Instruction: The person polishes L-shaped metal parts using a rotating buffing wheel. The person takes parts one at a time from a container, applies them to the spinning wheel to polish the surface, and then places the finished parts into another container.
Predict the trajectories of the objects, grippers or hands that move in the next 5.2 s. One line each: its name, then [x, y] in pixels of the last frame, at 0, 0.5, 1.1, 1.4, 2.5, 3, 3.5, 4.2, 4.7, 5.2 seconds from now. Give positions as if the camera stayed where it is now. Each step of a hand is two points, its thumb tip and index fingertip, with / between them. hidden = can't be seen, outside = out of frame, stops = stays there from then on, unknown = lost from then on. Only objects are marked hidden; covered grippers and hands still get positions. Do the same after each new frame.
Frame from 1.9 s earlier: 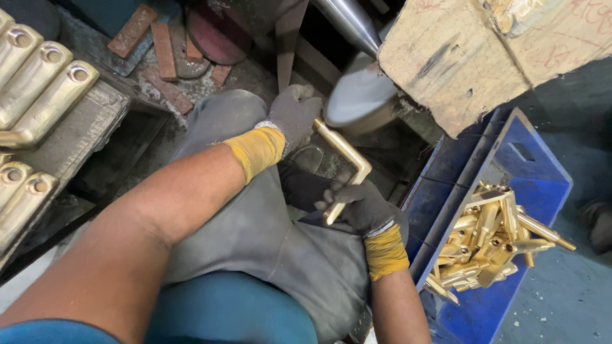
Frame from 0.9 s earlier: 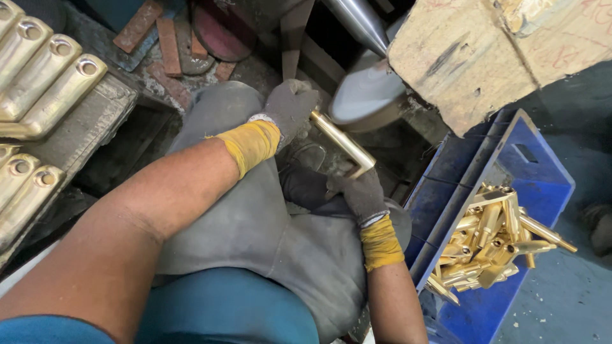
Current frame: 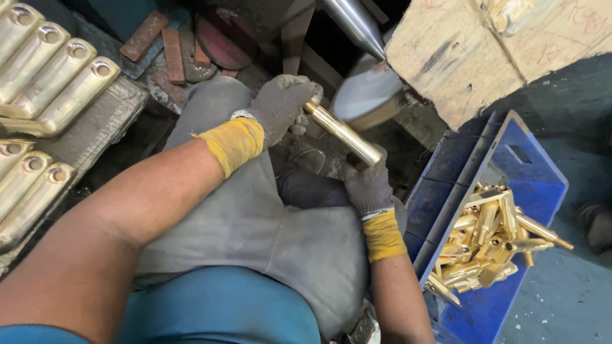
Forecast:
L-shaped brass part: [348, 138] [350, 148] [345, 140] [341, 135] [343, 133] [343, 135] [349, 132] [341, 126] [344, 131] [369, 172]
left hand: [316, 89]/[313, 102] [314, 97]/[309, 93] [312, 93]/[310, 98] [307, 87]/[304, 99] [315, 86]/[310, 98] [309, 89]/[310, 96] [314, 87]/[309, 92] [308, 82]/[307, 90] [307, 84]/[302, 89] [346, 88]/[344, 104]
right hand: [346, 162]/[363, 145] [321, 192]/[327, 188] [338, 174]/[347, 156] [334, 163]/[355, 141] [337, 164]/[350, 145] [321, 178]/[326, 154] [344, 172]/[337, 163] [324, 159]/[346, 136] [331, 174]/[328, 168] [334, 219]/[333, 193]

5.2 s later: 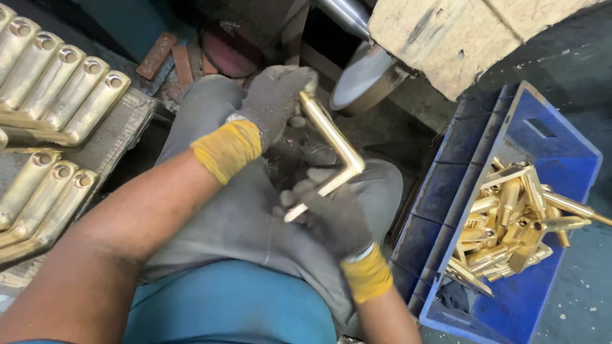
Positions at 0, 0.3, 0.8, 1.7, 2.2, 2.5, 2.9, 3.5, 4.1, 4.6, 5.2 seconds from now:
L-shaped brass part: [342, 151] [351, 217] [370, 265] [339, 225] [323, 171] [311, 124] [300, 113] [303, 115] [309, 116] stops
left hand: [307, 72]/[309, 88] [384, 109]/[398, 87] [429, 152]/[446, 138] [393, 118]/[414, 112] [322, 100]/[318, 126] [279, 75]/[295, 88] [274, 70]/[286, 85] [270, 71]/[284, 85] [274, 72]/[288, 84] [283, 92]/[291, 95] [270, 78]/[285, 89]
right hand: [311, 200]/[312, 177] [275, 247]/[281, 221] [274, 284]/[286, 259] [318, 269]/[322, 251] [325, 227]/[317, 199] [304, 148]/[312, 129] [297, 136]/[307, 126] [294, 142]/[298, 144] [286, 184]/[288, 178] [289, 165]/[292, 160] [339, 160]/[318, 151]

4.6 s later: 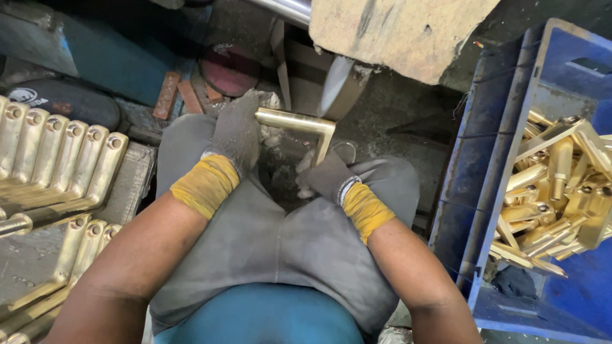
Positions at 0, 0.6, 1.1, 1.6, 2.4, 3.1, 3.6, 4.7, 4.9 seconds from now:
L-shaped brass part: [306, 124] [302, 122] [311, 167] [270, 271] outside outside outside outside outside
left hand: [264, 109]/[276, 108] [252, 97]/[270, 103] [242, 165]/[264, 159] [197, 278]/[223, 220] outside [16, 299]/outside [25, 288]/outside [212, 196]/[198, 161] [172, 204]/[174, 179]
right hand: [298, 175]/[301, 169] [340, 165]/[316, 159] [327, 217]/[317, 201] [307, 241]/[308, 223] [237, 242]/[231, 219] [282, 224]/[285, 212] [283, 228]/[283, 218] unknown

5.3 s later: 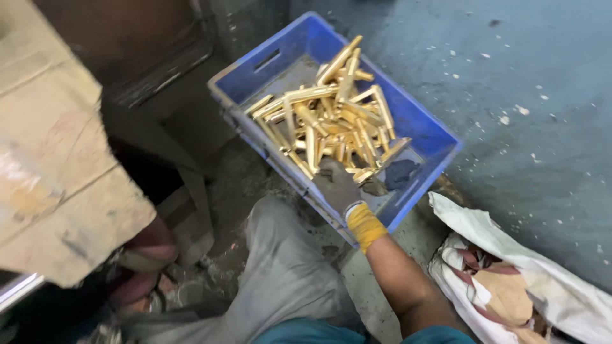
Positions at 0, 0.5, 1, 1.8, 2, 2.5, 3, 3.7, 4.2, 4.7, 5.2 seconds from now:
L-shaped brass part: [302, 96] [302, 96] [412, 204] [449, 201] [460, 205] [354, 252] [260, 295] [264, 243] [262, 235] [263, 230] [264, 222]
left hand: [149, 278]/[153, 263] [181, 225]/[188, 214] [175, 213]/[181, 203] [176, 220]/[180, 209] [174, 221]/[177, 210] [236, 255]/[248, 269] [238, 251]/[252, 254] [239, 219]/[248, 228] [239, 217]/[247, 224] [238, 214]/[245, 221] [241, 208]/[246, 215]
right hand: [322, 178]/[327, 169] [384, 200]/[400, 191] [394, 231]/[405, 223] [443, 221]/[433, 219] [442, 228]/[434, 216] [359, 241]/[365, 221] [299, 292]/[296, 253] [394, 315]/[396, 306] [412, 318]/[415, 315] [410, 296]/[412, 294] [317, 221]/[319, 212]

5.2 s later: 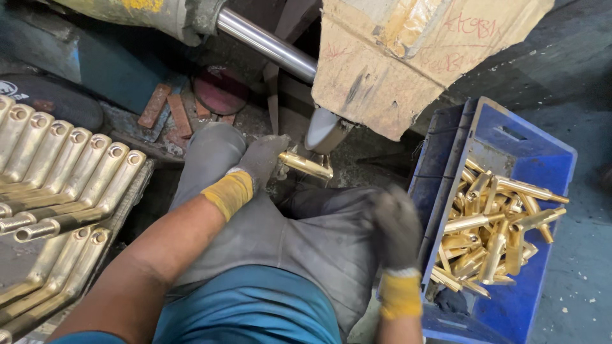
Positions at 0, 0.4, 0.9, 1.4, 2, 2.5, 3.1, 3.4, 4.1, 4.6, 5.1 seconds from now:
L-shaped brass part: [311, 167] [302, 156] [295, 150] [309, 165] [332, 210] [326, 199] [322, 175] [319, 170] [310, 162] [307, 158] [306, 209]
small gray abrasive piece: hidden hidden [314, 152] [443, 201] hidden hidden hidden hidden hidden hidden hidden
left hand: [287, 137]/[289, 147] [281, 133]/[288, 140] [283, 128]/[290, 135] [283, 136]/[290, 144] [297, 165]/[310, 167] [296, 151]/[301, 168] [297, 131]/[302, 144] [293, 128]/[297, 133] [282, 126]/[287, 129] [276, 128]/[282, 133] [302, 140]/[304, 116]
right hand: [385, 204]/[384, 189] [298, 154]/[303, 150] [301, 155]/[304, 149] [425, 199]/[437, 202] [423, 240]/[447, 233] [340, 205]/[350, 202] [327, 179]/[336, 173] [328, 173]/[331, 169] [318, 161]/[323, 159] [319, 163]/[321, 155] [330, 241]/[323, 228]

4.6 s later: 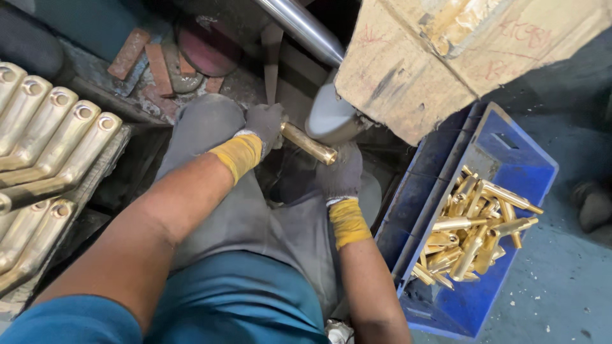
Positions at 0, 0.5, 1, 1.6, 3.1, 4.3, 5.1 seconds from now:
L-shaped brass part: [311, 144] [315, 203] [337, 188] [326, 161] [314, 148] [322, 162] [328, 154]
left hand: [279, 106]/[284, 113] [323, 130]/[323, 102] [318, 135]/[325, 132] [300, 112]/[303, 121] [284, 104]/[289, 109] [295, 114]/[296, 115] [299, 108]/[301, 110]
right hand: [324, 152]/[328, 144] [335, 238]/[332, 225] [352, 205]/[358, 189] [335, 172]/[341, 164] [322, 159]/[326, 152] [321, 179]/[329, 171] [324, 167]/[329, 164]

